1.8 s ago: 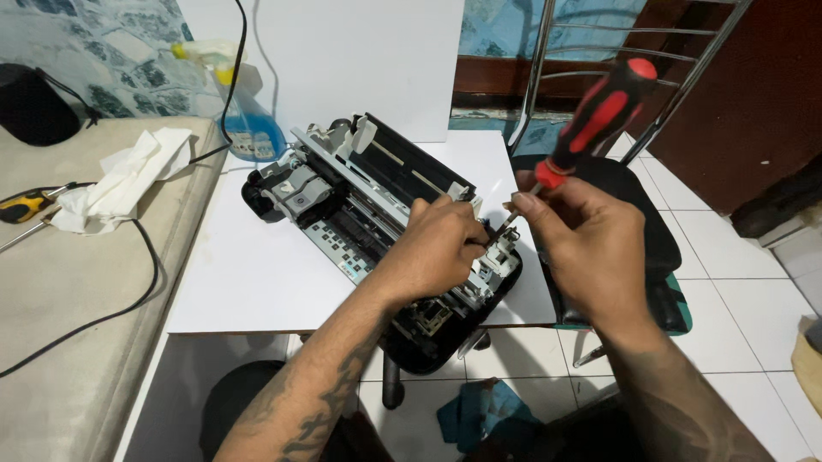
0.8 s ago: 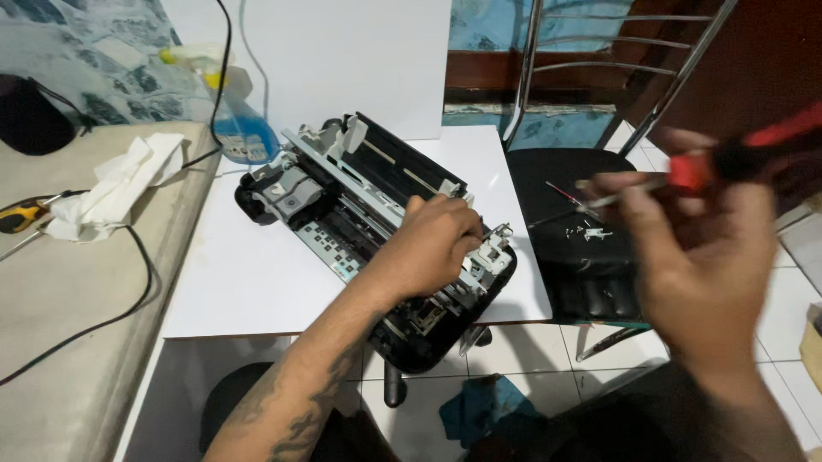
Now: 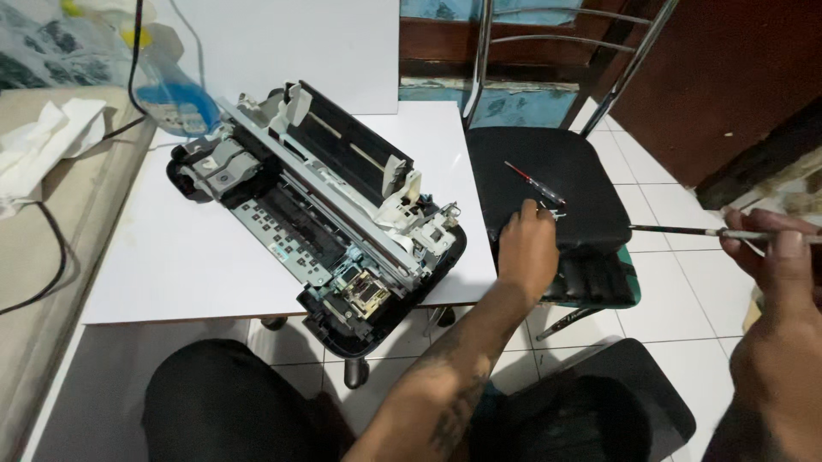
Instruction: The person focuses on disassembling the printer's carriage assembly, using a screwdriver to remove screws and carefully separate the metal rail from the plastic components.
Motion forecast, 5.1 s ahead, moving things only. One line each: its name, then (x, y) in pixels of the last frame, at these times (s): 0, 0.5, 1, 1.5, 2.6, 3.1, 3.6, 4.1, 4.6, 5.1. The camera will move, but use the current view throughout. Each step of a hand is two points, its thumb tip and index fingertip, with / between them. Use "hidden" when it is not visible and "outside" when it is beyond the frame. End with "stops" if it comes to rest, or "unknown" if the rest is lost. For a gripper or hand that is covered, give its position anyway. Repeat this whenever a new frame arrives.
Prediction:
large red and black screwdriver: (771, 236) (624, 167) (539, 150) (513, 135) (526, 137) (518, 232) (490, 252) (487, 248) stops
left hand: (534, 237)/(545, 230) (570, 303)/(572, 301) (417, 233)/(413, 226) (460, 221)/(460, 236) (459, 241)/(443, 205) (441, 254)/(415, 234) (439, 261)/(419, 232) (437, 265)/(419, 232) (435, 265)/(418, 229) (430, 268)/(410, 234)
right hand: (795, 231)/(755, 218) (561, 199)/(606, 158) (491, 191)/(515, 148) (464, 187)/(496, 156) (525, 124)/(573, 108) (474, 228)/(488, 243) (448, 239)/(456, 255) (454, 240)/(455, 253) stops

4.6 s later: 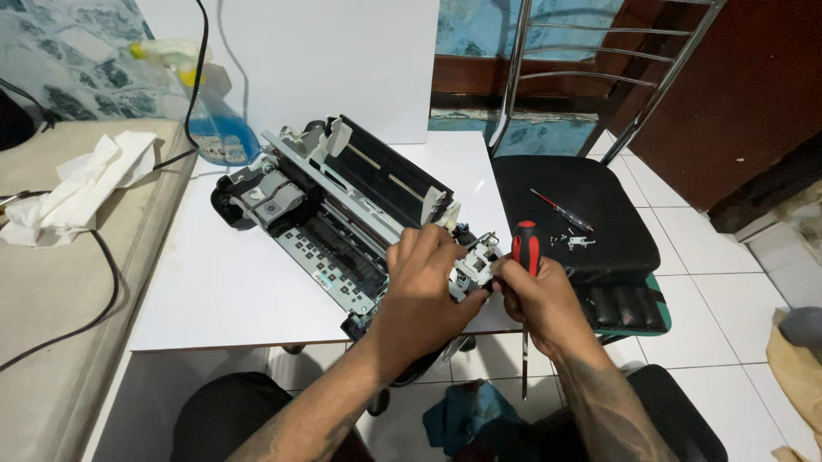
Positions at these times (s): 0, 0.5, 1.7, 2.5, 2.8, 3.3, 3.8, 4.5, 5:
large red and black screwdriver: (525, 276) (528, 272) (526, 280) (607, 263) (660, 218) (620, 215) (653, 253) (531, 268) (522, 270)
light gray plastic bracket: (477, 267) (477, 266) (476, 268) (547, 246) (615, 217) (599, 212) (602, 225) stops
left hand: (483, 296)/(466, 260) (478, 298)/(459, 265) (476, 304)/(461, 264) (481, 321)/(469, 252) (484, 330)/(472, 246) (374, 346)/(347, 313) (375, 342)/(344, 317) (370, 339)/(349, 319) (364, 342)/(335, 312)
right hand: (494, 271)/(495, 280) (495, 271)/(497, 279) (497, 272)/(494, 277) (569, 248)/(565, 261) (633, 222)/(655, 241) (602, 219)/(620, 218) (615, 250)/(637, 274) (501, 266)/(507, 281) (502, 280)/(531, 294)

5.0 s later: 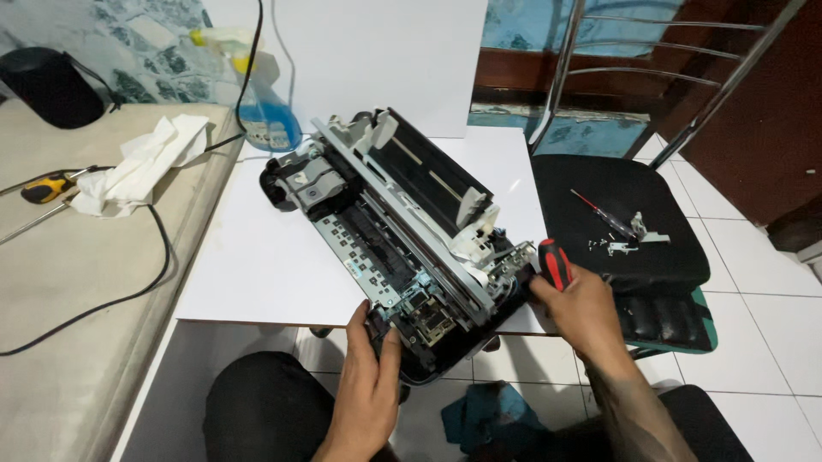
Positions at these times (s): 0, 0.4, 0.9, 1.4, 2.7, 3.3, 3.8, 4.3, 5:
opened printer chassis: (398, 235) (402, 243) (383, 252) (379, 252) (369, 256) (390, 253) stops
large red and black screwdriver: (557, 272) (557, 312) (514, 341) (519, 340) (635, 338) (536, 282) (533, 286) stops
left hand: (392, 331)/(365, 300) (365, 334)/(344, 301) (316, 329)/(308, 305) (314, 331)/(306, 314) (315, 339)/(296, 314) (309, 359)/(290, 333) (397, 380)/(395, 372) (444, 363)/(426, 361) (456, 339)/(436, 335)
right hand: (535, 282)/(566, 298) (534, 324)/(546, 338) (486, 340)/(499, 364) (488, 343)/(503, 360) (614, 348)/(629, 337) (517, 263)/(534, 256) (522, 273)/(532, 256) stops

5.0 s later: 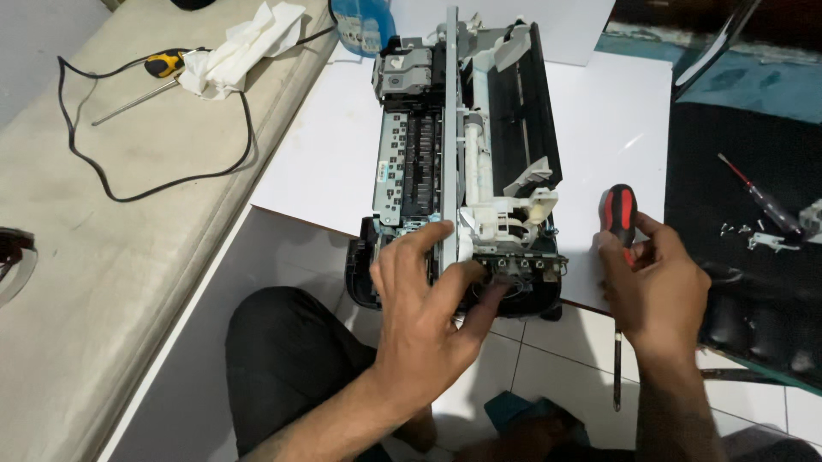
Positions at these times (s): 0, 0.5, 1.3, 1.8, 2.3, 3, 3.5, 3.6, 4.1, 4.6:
left hand: (502, 284)/(478, 273) (492, 290)/(478, 271) (494, 297)/(486, 283) (496, 288)/(485, 282) (493, 284)/(486, 291) (488, 287)/(483, 298) (498, 305)/(491, 303) (500, 309)/(494, 303) (489, 314)/(493, 290) (481, 309)/(475, 278)
right hand: (610, 236)/(633, 220) (608, 242)/(634, 222) (606, 243)/(626, 224) (605, 243)/(626, 225) (602, 242)/(628, 222) (601, 243)/(628, 219) (601, 243)/(629, 220) (603, 244)/(628, 219) (602, 244)/(627, 222) (595, 246)/(616, 230)

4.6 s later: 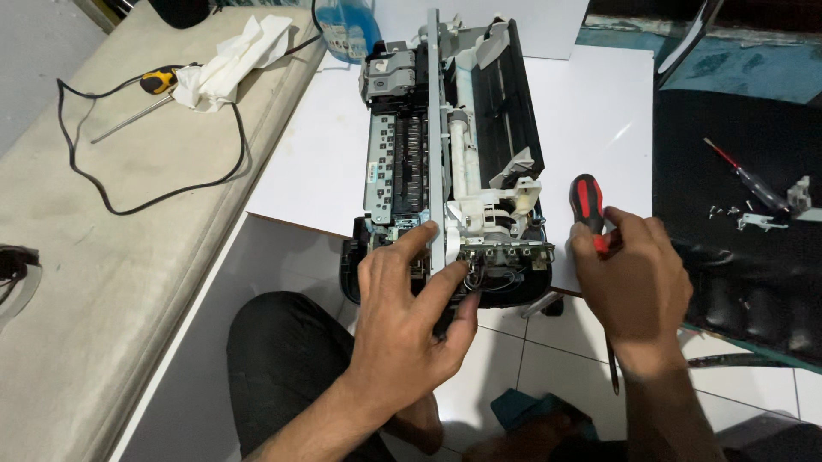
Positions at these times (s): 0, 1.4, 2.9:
right hand: (585, 233)/(606, 216) (472, 363)/(469, 395) (441, 342)/(450, 384)

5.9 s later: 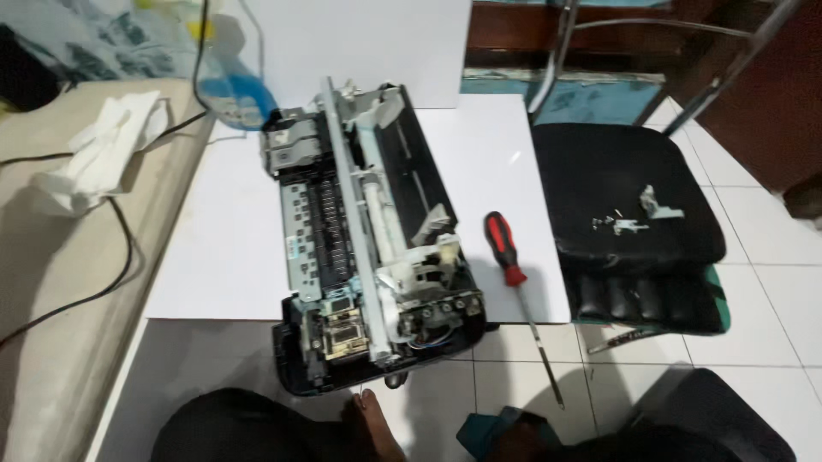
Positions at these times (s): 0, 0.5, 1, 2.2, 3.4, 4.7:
opened printer chassis: (366, 237) (366, 237) (366, 237) (366, 237) (372, 220) (370, 219)
small red-shaft tester screwdriver: hidden hidden hidden (631, 357) (450, 362) (454, 363)
long yellow-handled screwdriver: hidden (604, 139) (597, 160) (609, 176) stops

